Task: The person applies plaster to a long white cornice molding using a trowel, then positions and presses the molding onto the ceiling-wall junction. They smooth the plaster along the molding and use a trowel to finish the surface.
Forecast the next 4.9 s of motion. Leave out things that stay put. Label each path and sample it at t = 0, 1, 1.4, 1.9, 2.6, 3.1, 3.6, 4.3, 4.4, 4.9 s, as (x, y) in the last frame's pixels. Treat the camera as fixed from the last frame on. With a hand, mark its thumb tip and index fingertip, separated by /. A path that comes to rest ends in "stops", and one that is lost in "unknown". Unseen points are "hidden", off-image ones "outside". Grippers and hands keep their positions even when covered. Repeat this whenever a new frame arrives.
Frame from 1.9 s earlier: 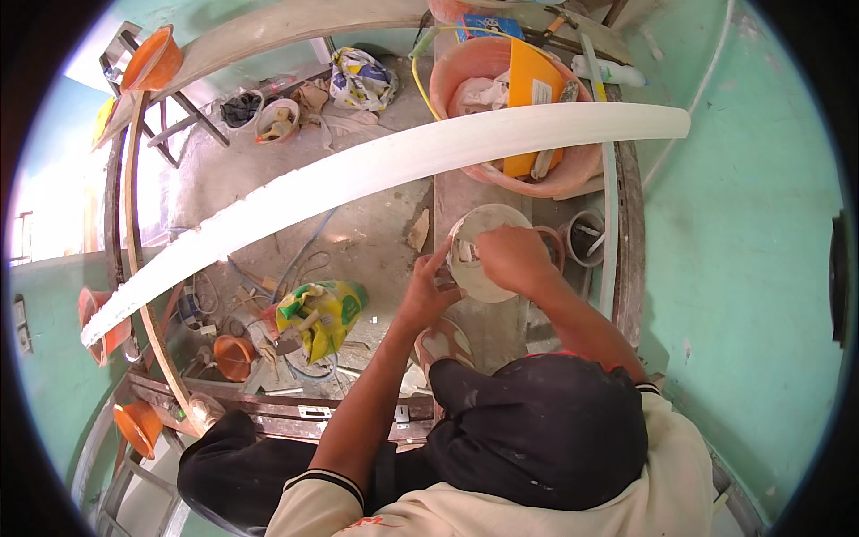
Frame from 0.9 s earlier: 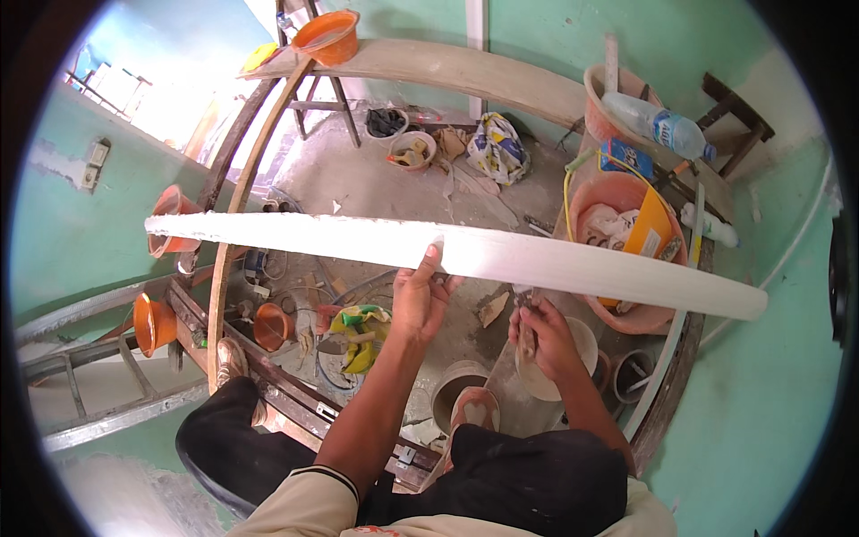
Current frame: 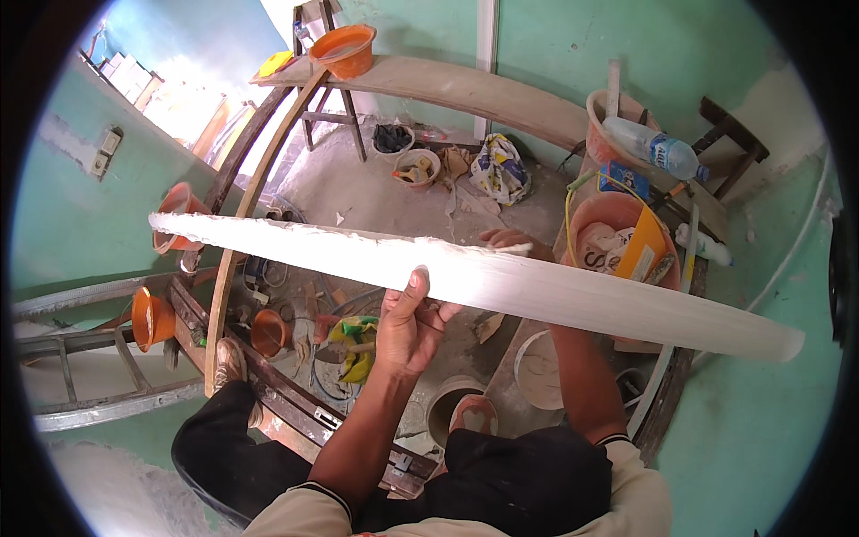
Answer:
long white cornice molding: (450, 273) (463, 269) (463, 266) (447, 262) (473, 264) (482, 245) (485, 251) (465, 251) stops
small putty knife with wooden handle: (510, 248) (592, 257) (576, 246) (449, 212) (629, 258) (626, 390) (581, 378) (543, 366) (536, 364) (577, 378)
left hand: (414, 272)/(426, 256) (395, 270)/(403, 249) (396, 267)/(404, 246) (404, 268)/(416, 247) (388, 265)/(395, 248) (428, 240)/(434, 230) (434, 245)/(439, 240) (499, 390)/(512, 362) (496, 392)/(513, 362) (512, 314)/(510, 296)
right hand: (510, 283)/(498, 246) (587, 262)/(573, 240) (567, 260)/(567, 230) (481, 209)/(463, 197) (634, 263)/(632, 239) (627, 409)/(627, 402) (593, 392)/(595, 386) (547, 374)/(549, 373) (552, 370)/(554, 365) (583, 392)/(585, 381)

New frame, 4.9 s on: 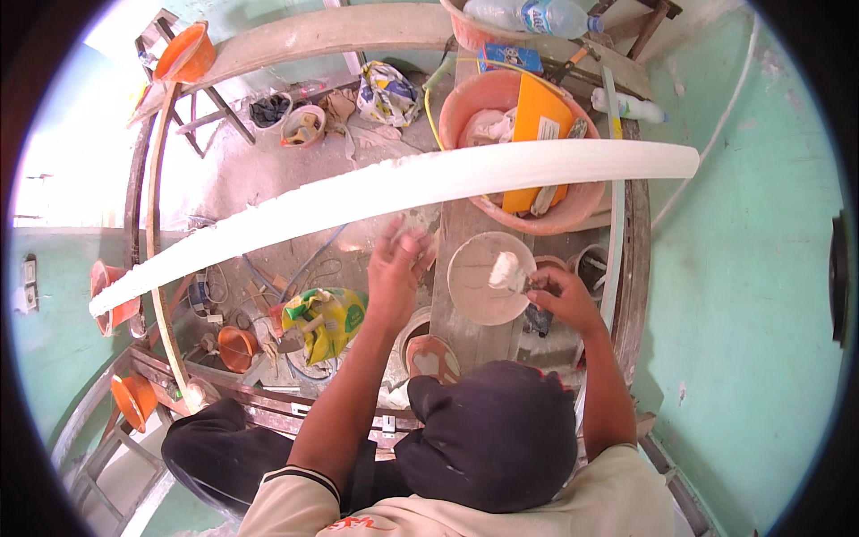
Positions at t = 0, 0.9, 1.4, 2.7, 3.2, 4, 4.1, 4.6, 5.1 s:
long white cornice molding: (369, 192) (400, 211) (394, 211) (413, 206) (416, 199) (410, 197) (408, 196) (400, 186) (392, 195)
small putty knife with wooden handle: (521, 282) (574, 131) (500, 149) (632, 130) (671, 130) (579, 123) (577, 123) (551, 247) (518, 307)
left hand: (415, 241)/(411, 222) (375, 230)/(381, 205) (362, 242)/(370, 204) (345, 242)/(345, 200) (336, 242)/(340, 201) (343, 239)/(342, 192) (349, 236)/(344, 190) (365, 207)/(366, 185) (394, 199)/(392, 187)
right hand: (532, 296)/(531, 283) (589, 159)/(579, 125) (560, 148)/(515, 116) (653, 156)/(611, 129) (674, 157)/(667, 130) (617, 155)/(596, 127) (596, 151)/(576, 123) (560, 266)/(558, 246) (536, 318)/(532, 310)

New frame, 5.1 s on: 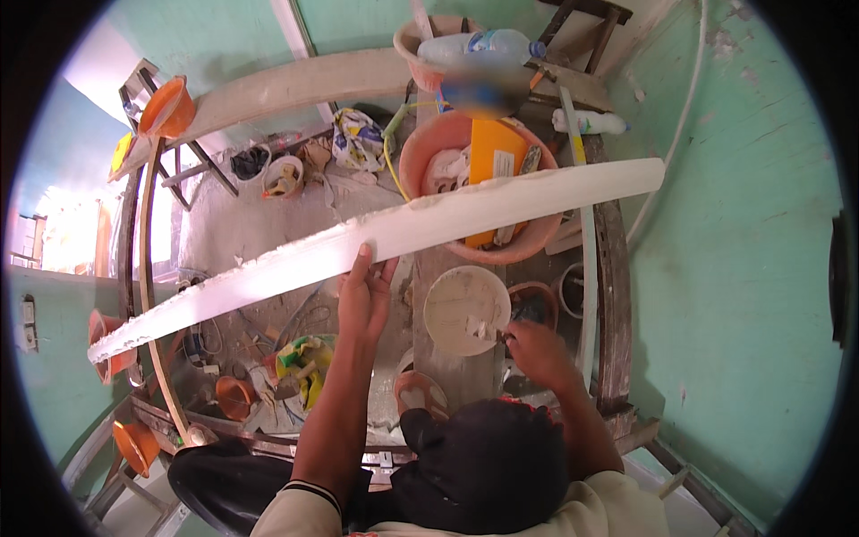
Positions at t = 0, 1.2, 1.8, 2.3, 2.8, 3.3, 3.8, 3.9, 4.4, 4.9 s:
long white cornice molding: (362, 242) (343, 243) (343, 243) (390, 232) (400, 233) (402, 239) (407, 238) stops
small putty knife with wooden handle: (493, 333) (455, 318) (459, 310) (542, 318) (596, 231) (619, 161) (652, 168) (654, 168) hidden hidden
left hand: (360, 246)/(358, 234) (440, 364)/(429, 315) (448, 349)/(429, 311) (379, 260)/(385, 246) (359, 250)/(358, 235) (336, 264)/(342, 242) (333, 272)/(344, 245) (330, 273)/(342, 244) stops
right hand: (511, 341)/(508, 334) (477, 310)/(478, 310) (474, 308)/(478, 304) (548, 325)/(543, 320) (596, 244)/(591, 236) (614, 172)/(595, 165) (654, 180)/(638, 164) (661, 178)/(646, 164) (680, 175)/(664, 159) (697, 169)/(686, 150)

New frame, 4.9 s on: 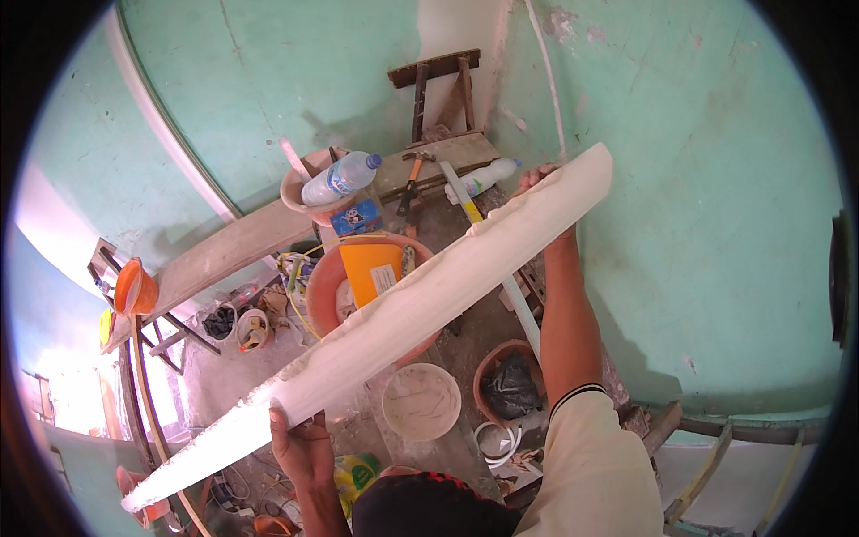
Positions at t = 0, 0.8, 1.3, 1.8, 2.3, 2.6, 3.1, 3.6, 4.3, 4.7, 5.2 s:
long white cornice molding: (344, 360) (329, 358) (311, 374) (311, 374) (320, 366) (343, 358) (352, 360) (346, 359) (346, 360) (346, 360) (339, 352)
small putty knife with wooden handle: hidden (480, 382) (447, 397) (417, 409) (451, 397) (504, 361) (541, 182) (549, 179) (553, 171) (555, 168) (526, 279)
left hand: (268, 412)/(277, 388) (309, 371)/(311, 364) (396, 433)/(391, 416) (403, 442)/(400, 418) (319, 384)/(328, 372) (308, 377)/(311, 367) (289, 398)/(296, 383) (279, 400)/(288, 386) (275, 404)/(284, 386) (278, 405)/(286, 387) (274, 397)/(282, 379)
right hand: (565, 177)/(545, 168) (492, 384)/(490, 384) (447, 412)/(448, 410) (426, 402)/(427, 402) (462, 399)/(460, 403) (512, 361)/(504, 359) (533, 212)/(532, 199) (551, 197)/(536, 187) (564, 189)/(544, 182) (564, 187)/(546, 181) (539, 224)/(527, 218)

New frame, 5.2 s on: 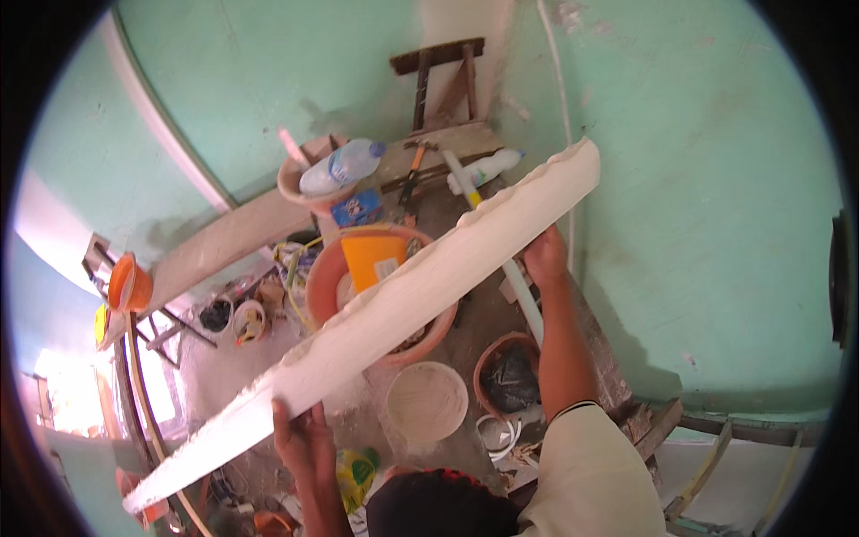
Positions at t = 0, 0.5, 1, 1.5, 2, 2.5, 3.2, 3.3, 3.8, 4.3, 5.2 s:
long white cornice molding: (338, 352) (326, 361) (310, 372) (310, 372) (310, 372) (310, 372) (338, 351) (336, 352) (334, 359) stops
small putty knife with wooden handle: (531, 276) (487, 391) (426, 408) (439, 411) (448, 435) (451, 414) (538, 299) (551, 272) (537, 235) (528, 268) (532, 240)
left hand: (273, 402)/(280, 382) (312, 374)/(315, 365) (388, 425)/(382, 416) (407, 422)/(398, 409) (410, 433)/(391, 401) (397, 423)/(386, 399) (289, 390)/(303, 378) (290, 390)/(302, 381) (287, 392)/(298, 386) stops
right hand: (544, 219)/(532, 213) (498, 403)/(491, 394) (446, 426)/(444, 419) (461, 415)/(451, 406) (460, 442)/(462, 444) (466, 415)/(454, 424) (532, 310)/(533, 302) (541, 278)/(544, 272) (530, 245)/(534, 246) (518, 276)/(521, 274) (521, 256)/(527, 251)

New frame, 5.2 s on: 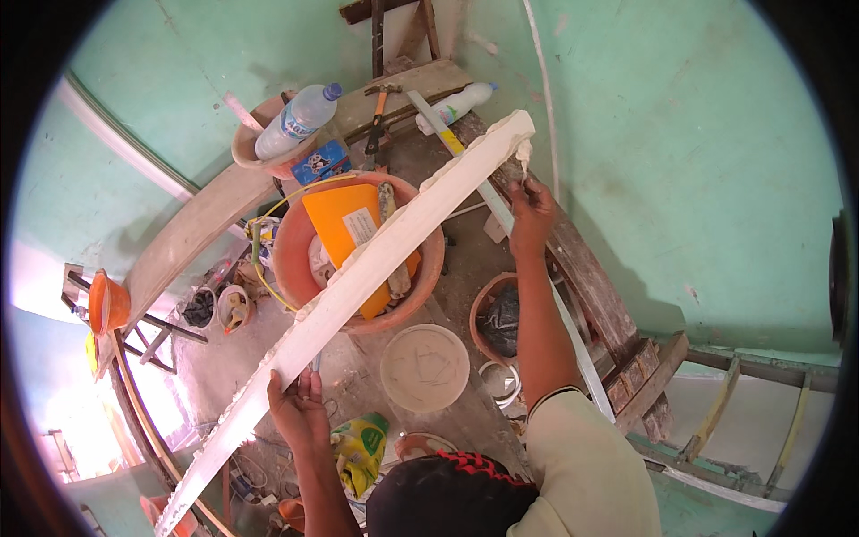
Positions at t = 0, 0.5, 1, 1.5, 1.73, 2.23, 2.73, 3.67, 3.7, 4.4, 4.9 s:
long white cornice molding: (317, 325) (319, 321) (318, 320) (321, 318) (316, 321) (315, 324) (310, 332) (300, 337) stops
small putty knife with wooden handle: (523, 168) (482, 232) (458, 242) (459, 247) (475, 252) (439, 280) (422, 303) (420, 383) (423, 389) (460, 359) (442, 400)
left hand: (271, 372)/(283, 364) (271, 371)/(283, 363) (271, 370)/(283, 362) (273, 366)/(283, 358) (273, 367)/(282, 359) (273, 365)/(283, 357) (275, 368)/(285, 361) (376, 367)/(381, 361) (378, 365)/(381, 358) (400, 386)/(387, 358) (409, 387)/(382, 356)
right hand: (513, 187)/(519, 181) (484, 236)/(490, 232) (462, 245)/(471, 236) (466, 264)/(468, 257) (473, 269)/(469, 265) (448, 299)/(443, 294) (425, 328)/(419, 327) (444, 390)/(436, 382) (448, 396)/(439, 387) (493, 374)/(479, 362) (458, 399)/(446, 404)

